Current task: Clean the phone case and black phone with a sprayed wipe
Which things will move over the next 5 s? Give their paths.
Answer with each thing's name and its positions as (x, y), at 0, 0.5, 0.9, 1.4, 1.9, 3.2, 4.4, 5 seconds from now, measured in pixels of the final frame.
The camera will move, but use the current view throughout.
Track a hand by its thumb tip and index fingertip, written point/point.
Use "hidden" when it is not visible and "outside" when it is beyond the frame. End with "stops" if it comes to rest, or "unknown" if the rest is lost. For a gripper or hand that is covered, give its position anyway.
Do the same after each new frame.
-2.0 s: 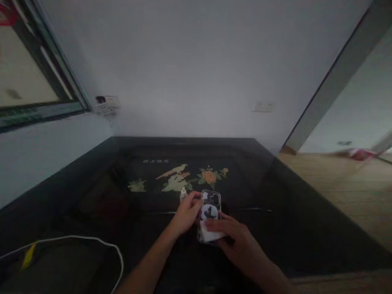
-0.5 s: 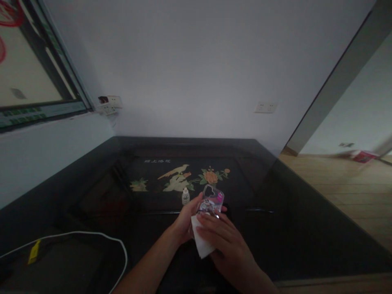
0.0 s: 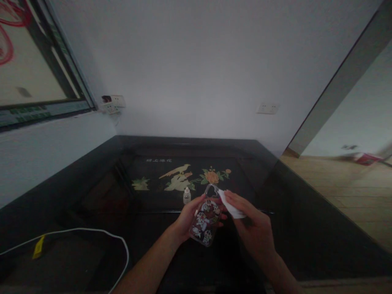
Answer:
clear patterned phone case: (206, 216) (206, 210) (207, 211) (206, 216) (205, 214) (205, 220) (208, 222) (202, 241)
white folded wipe: (231, 205) (208, 239) (210, 263) (219, 217) (223, 275) (239, 198) (243, 196) (245, 197)
left hand: (205, 194)/(221, 202) (203, 192)/(218, 200) (204, 194)/(220, 201) (206, 197)/(220, 203) (209, 198)/(215, 197) (209, 216)/(199, 200) (212, 211)/(201, 199) (240, 224)/(218, 208)
right hand: (234, 212)/(225, 199) (218, 240)/(200, 231) (217, 263)/(201, 254) (226, 223)/(213, 212) (227, 278)/(213, 269) (241, 200)/(235, 192) (245, 198)/(239, 190) (247, 197)/(241, 190)

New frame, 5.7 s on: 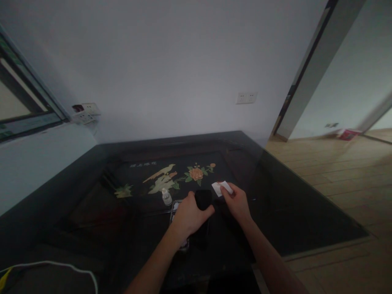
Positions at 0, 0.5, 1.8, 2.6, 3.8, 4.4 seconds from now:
white folded wipe: (221, 189) (220, 189) (199, 192) (205, 197) (217, 187) (189, 207)
black phone: (202, 217) (197, 217) (197, 219) (198, 214) (191, 211) (191, 220)
left hand: (209, 206)/(199, 200) (198, 193)/(204, 195) (192, 196)/(200, 189) (192, 195)/(197, 192) (190, 191)/(201, 195) (186, 189)/(203, 193)
right hand: (222, 187)/(218, 184) (220, 188)/(218, 185) (203, 196)/(193, 188) (211, 203)/(200, 193) (216, 186)/(216, 182) (197, 214)/(181, 206)

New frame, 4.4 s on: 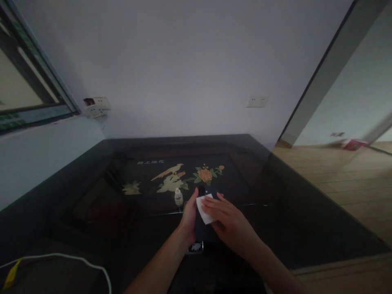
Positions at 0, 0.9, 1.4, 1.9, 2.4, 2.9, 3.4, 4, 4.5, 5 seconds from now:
white folded wipe: (206, 209) (224, 188) (209, 254) (220, 192) (210, 248) (245, 229) (214, 243) (232, 253) (215, 249) (238, 221)
black phone: (205, 223) (208, 214) (208, 213) (208, 216) (208, 212) (205, 213) (204, 209) stops
left hand: (200, 190)/(218, 195) (199, 189)/(220, 198) (199, 188)/(222, 196) (202, 190)/(219, 195) (200, 189)/(221, 197) (198, 188)/(214, 197) (199, 189)/(208, 203) (199, 189)/(209, 202) (198, 188)/(208, 201) (198, 188)/(208, 198)
right hand: (214, 217)/(198, 208) (229, 196)/(220, 186) (221, 262)/(200, 257) (224, 198)/(216, 189) (219, 256)/(202, 250) (243, 230)/(246, 235) (220, 250)/(205, 246) (235, 260)/(222, 256) (218, 254)/(205, 251) (249, 230)/(232, 216)

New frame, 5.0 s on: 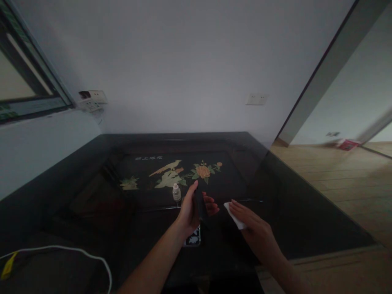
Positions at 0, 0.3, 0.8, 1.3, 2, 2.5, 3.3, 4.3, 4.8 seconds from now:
clear patterned phone case: (193, 238) (193, 238) (193, 238) (193, 238) (193, 238) (192, 221) (206, 210) (198, 210) (202, 212)
white folded wipe: (235, 216) (222, 214) (222, 215) (231, 220) stops
black phone: (200, 203) (200, 205) (201, 208) (205, 217) (213, 209) (216, 204) (214, 207) (209, 207) (213, 211)
left hand: (196, 183)/(206, 193) (197, 184)/(207, 194) (199, 185)/(209, 195) (214, 193)/(209, 195) (206, 194)/(204, 199) (188, 209)/(184, 215) (205, 192)/(202, 197) (201, 195)/(199, 201) (204, 198)/(204, 202)
right hand: (245, 224)/(229, 210) (235, 221)/(216, 207) (225, 228)/(219, 207) (209, 214)/(209, 219) (214, 199)/(214, 203) (218, 196)/(216, 201) (216, 199)/(215, 202) (214, 195)/(219, 202) (218, 187)/(211, 194)

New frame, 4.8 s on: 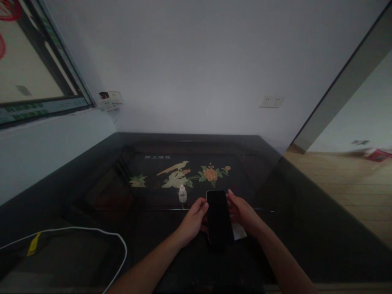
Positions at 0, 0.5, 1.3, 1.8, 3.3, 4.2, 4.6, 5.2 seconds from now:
clear patterned phone case: (209, 219) (212, 221) (211, 215) (207, 213) (204, 221) (211, 225) stops
black phone: (219, 217) (222, 220) (221, 214) (217, 213) (215, 221) (211, 224) stops
left hand: (211, 203)/(210, 207) (213, 204)/(213, 210) (222, 239)/(220, 225) (227, 237)/(219, 215) (203, 200)/(205, 194) (205, 205)/(203, 200) (206, 209)/(202, 200) (206, 211)/(202, 203)
right hand: (226, 192)/(218, 200) (223, 195)/(220, 204) (223, 199)/(218, 197) (221, 197)/(215, 199) (217, 214)/(210, 206) (216, 206)/(213, 198) (219, 207)/(213, 199) (221, 206)/(211, 201)

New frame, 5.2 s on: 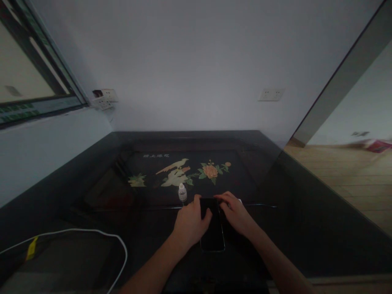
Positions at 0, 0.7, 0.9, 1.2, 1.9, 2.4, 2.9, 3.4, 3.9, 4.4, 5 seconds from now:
left hand: (207, 209)/(202, 200) (207, 207)/(201, 198) (207, 207)/(202, 198) (213, 214)/(215, 214) (167, 183)/(175, 193) (186, 197)/(183, 184) (192, 205)/(184, 201) (192, 206)/(184, 202) (188, 207)/(184, 202) (191, 201)/(185, 198) (223, 265)/(205, 238)
right hand: (222, 203)/(212, 198) (222, 196)/(219, 193) (233, 186)/(230, 190) (227, 190)/(225, 200) (229, 189)/(226, 198) (232, 187)/(228, 196) (231, 187)/(228, 197) (193, 202)/(196, 194) (182, 202)/(186, 199) (195, 188)/(193, 185) (214, 193)/(212, 196)

